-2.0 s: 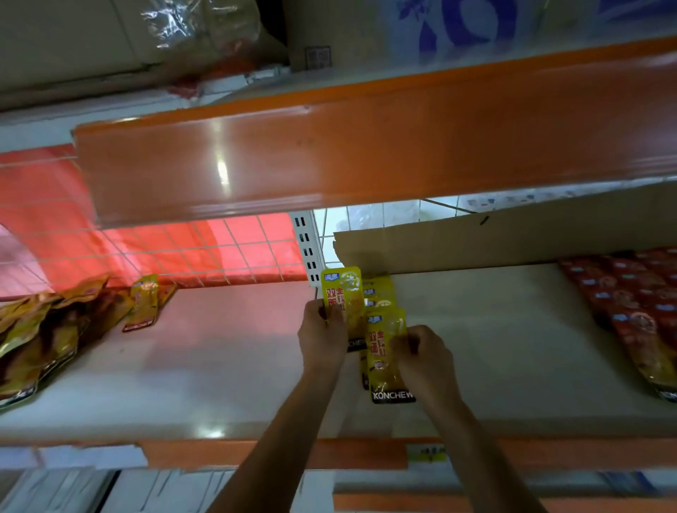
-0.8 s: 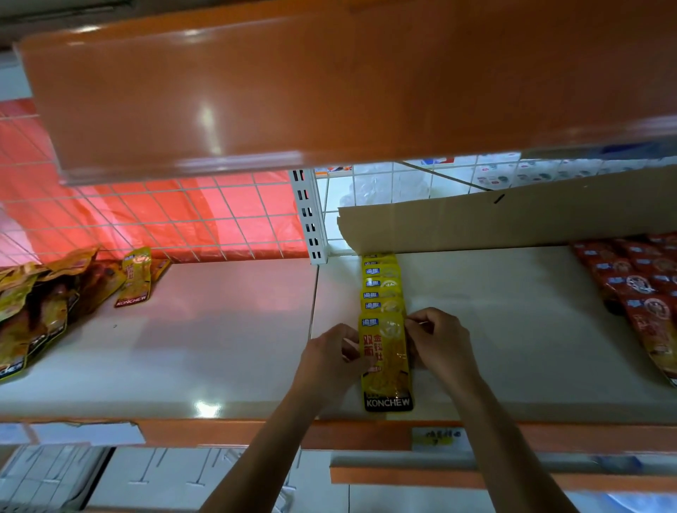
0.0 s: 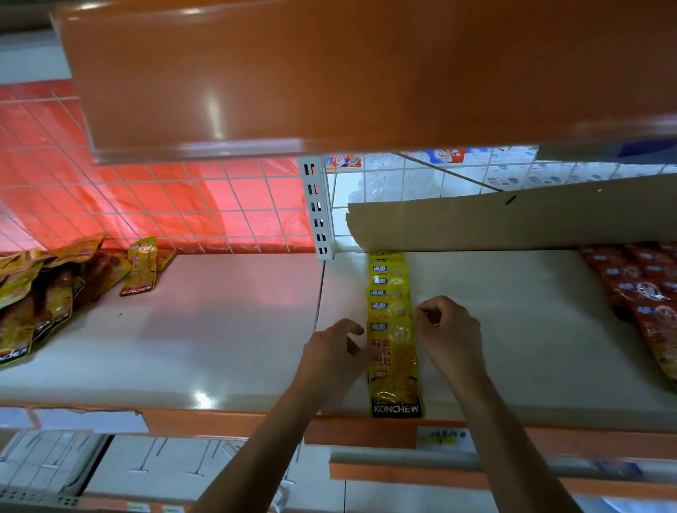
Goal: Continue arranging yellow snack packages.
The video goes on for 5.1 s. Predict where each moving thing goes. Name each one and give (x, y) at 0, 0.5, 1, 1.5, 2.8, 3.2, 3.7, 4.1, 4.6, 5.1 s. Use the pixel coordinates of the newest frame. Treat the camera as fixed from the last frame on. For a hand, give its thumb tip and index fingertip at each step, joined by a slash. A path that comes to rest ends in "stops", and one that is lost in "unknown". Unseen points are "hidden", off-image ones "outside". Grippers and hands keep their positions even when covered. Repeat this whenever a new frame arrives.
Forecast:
red snack packet: hidden hidden hidden outside (43, 301) (186, 279) (387, 272) (578, 305) (635, 322) (602, 298)
red snack packet: hidden hidden hidden outside (94, 302) (215, 279) (427, 289) (632, 324) outside outside
left hand: (378, 344)/(364, 327) (281, 300)/(271, 278) (100, 318)/(78, 302) outside (73, 312)/(65, 297) (202, 273)/(204, 270) (383, 268)/(385, 259) (565, 299)/(544, 291) (611, 317)/(593, 304) (581, 296)/(545, 268)
right hand: (418, 309)/(414, 310) (282, 294)/(283, 284) (110, 317)/(117, 305) outside (107, 288)/(115, 279) (229, 268)/(224, 259) (424, 274)/(421, 270) (607, 298)/(606, 296) outside outside

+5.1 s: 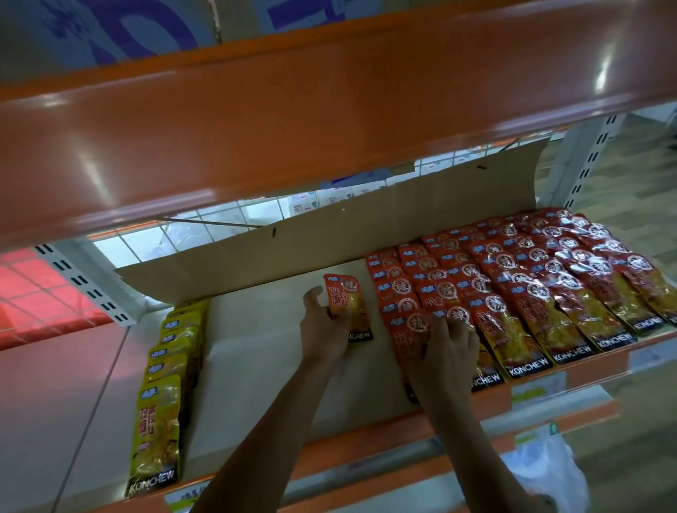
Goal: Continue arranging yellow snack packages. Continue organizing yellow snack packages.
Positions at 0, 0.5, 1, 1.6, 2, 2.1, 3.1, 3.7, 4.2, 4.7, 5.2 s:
red snack packet: (348, 307) (354, 285) stops
red snack packet: (411, 344) (399, 315) (402, 302) (420, 359) (420, 359) (420, 359) hidden hidden hidden hidden hidden
yellow snack packet: outside outside outside outside outside outside outside outside outside outside (119, 362)
yellow snack packet: outside outside outside outside outside outside outside outside outside (64, 353) (188, 328)
left hand: (347, 305)/(321, 286) (359, 291)/(349, 281) (359, 285)/(350, 276) (356, 291)/(344, 282) (283, 320)/(277, 298) (247, 327)/(241, 303) outside outside outside outside (100, 372)/(116, 361)
right hand: (418, 340)/(430, 318) (382, 334)/(386, 293) (389, 330)/(381, 293) (372, 327)/(378, 291) (290, 337)/(292, 300) (254, 340)/(253, 303) outside outside outside (39, 366)/(36, 345) (173, 334)/(181, 338)

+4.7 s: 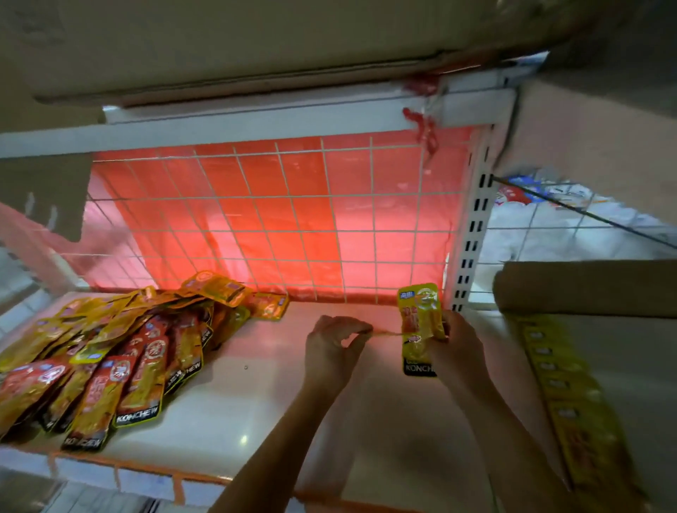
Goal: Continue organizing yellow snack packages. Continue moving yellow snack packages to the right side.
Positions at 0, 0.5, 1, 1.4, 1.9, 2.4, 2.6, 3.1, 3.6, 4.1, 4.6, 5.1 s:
yellow snack packet: (372, 332) (489, 358) (505, 341) (514, 343) (517, 342) hidden hidden hidden hidden hidden hidden hidden
yellow snack packet: (421, 329) (550, 345) (581, 344) (540, 332) (484, 346) (495, 350) (495, 349) (505, 349) stops
yellow snack packet: (215, 288) (215, 288) (215, 288) (215, 288) (215, 288) (215, 288) (215, 288) (215, 288) (215, 288) (226, 288) (280, 316) (304, 323)
yellow snack packet: (264, 306) (264, 306) (264, 306) (264, 306) (264, 306) (264, 306) (264, 306) (264, 306) (264, 306) (265, 309) (297, 336) (337, 362)
left hand: (365, 338)/(368, 329) (471, 363)/(479, 355) (508, 349)/(498, 343) (519, 330)/(511, 311) (492, 345)/(478, 324) (505, 352)/(490, 331) (506, 350)/(491, 330) (406, 334)/(391, 316) (234, 319)/(234, 300) (251, 316)/(241, 294) (287, 341)/(282, 338) (315, 339)/(301, 325)
right hand: (427, 338)/(422, 316) (581, 353)/(576, 358) (597, 347)/(598, 329) (558, 333)/(562, 311) (557, 347)/(559, 326) (547, 351)/(549, 329) (544, 347)/(548, 326) (417, 346)/(418, 315) (286, 338)/(287, 311) (261, 329)/(265, 316) (298, 345)/(301, 331) (356, 369)/(349, 353)

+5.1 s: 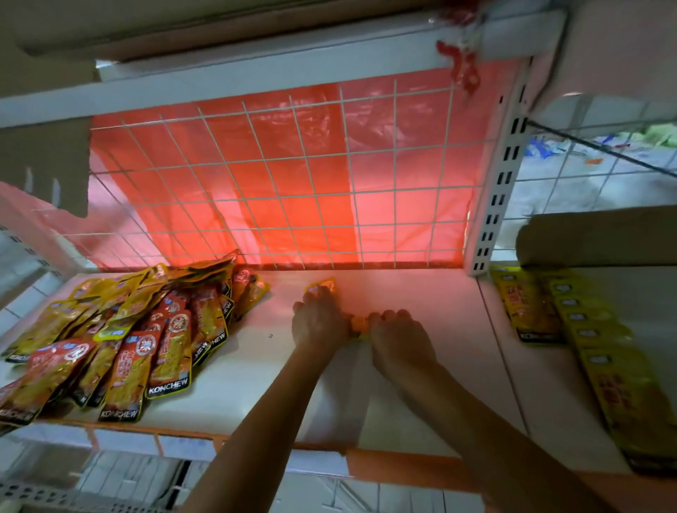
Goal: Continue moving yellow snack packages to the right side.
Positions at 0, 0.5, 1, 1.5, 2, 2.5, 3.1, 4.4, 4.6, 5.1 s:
yellow snack packet: (322, 291) (425, 340) (453, 318) (514, 318) (520, 318) (518, 320) hidden hidden hidden hidden
yellow snack packet: (361, 326) (457, 305) (506, 305) (618, 282) (606, 315) (591, 319) (539, 322) (542, 336) stops
left hand: (337, 304)/(321, 292) (417, 303)/(399, 298) (455, 301)/(439, 299) (508, 319)/(508, 315) (522, 311)/(507, 310) (518, 300)/(495, 290) (519, 313)/(514, 303) (456, 305)/(438, 291) (398, 310)/(385, 293) (240, 298)/(235, 291)
right hand: (382, 331)/(373, 316) (468, 312)/(471, 310) (514, 307)/(513, 300) (610, 297)/(608, 282) (642, 313)/(611, 299) (599, 311)/(614, 266) (592, 298)/(584, 277) (467, 316)/(458, 290) (404, 320)/(398, 292) (272, 307)/(270, 294)

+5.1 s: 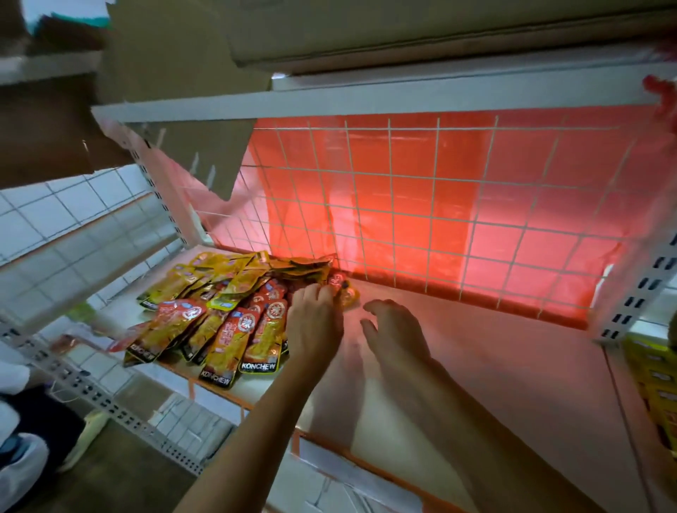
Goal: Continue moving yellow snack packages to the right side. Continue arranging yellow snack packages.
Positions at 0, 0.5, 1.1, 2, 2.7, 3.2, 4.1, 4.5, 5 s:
yellow snack packet: hidden hidden (271, 261) (439, 342) (586, 363) (661, 443) outside outside hidden
yellow snack packet: hidden (298, 259) (296, 260) (486, 324) (668, 400) outside outside outside outside
left hand: (336, 301)/(331, 294) (276, 270)/(283, 252) (286, 278)/(289, 275) (451, 300)/(459, 300) (585, 346)/(543, 338) (663, 396)/(628, 377) outside outside outside
right hand: (363, 318)/(362, 305) (310, 264)/(310, 249) (315, 271)/(312, 275) (472, 319)/(475, 307) (640, 409)/(670, 372) outside outside outside outside

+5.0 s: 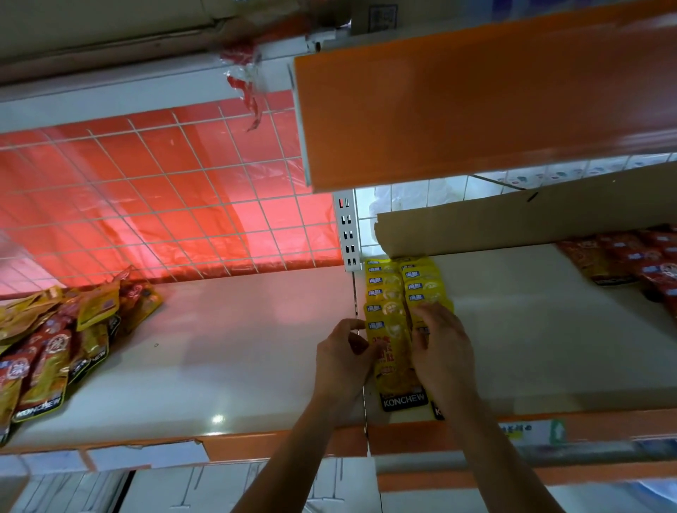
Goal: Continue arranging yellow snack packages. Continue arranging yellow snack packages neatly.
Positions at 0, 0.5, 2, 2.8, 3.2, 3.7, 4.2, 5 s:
yellow snack packet: hidden hidden (21, 314) (197, 295) (282, 313) (337, 317) (351, 298) (354, 299)
yellow snack packet: (98, 305) (98, 305) (98, 310) (246, 275) (307, 291) (380, 289) (387, 283) (379, 281)
left hand: (381, 339)/(370, 324) (357, 324)/(345, 314) (49, 323)/(44, 311) (194, 285)/(190, 279) (273, 297)/(271, 291) (330, 311)/(323, 289) (347, 290)/(348, 280) (345, 271)/(349, 266)
right hand: (421, 334)/(412, 312) (384, 331)/(376, 309) (125, 325)/(95, 306) (256, 282)/(259, 262) (316, 294)/(323, 281) (389, 291)/(383, 276) (397, 282)/(396, 268) (387, 276)/(392, 262)

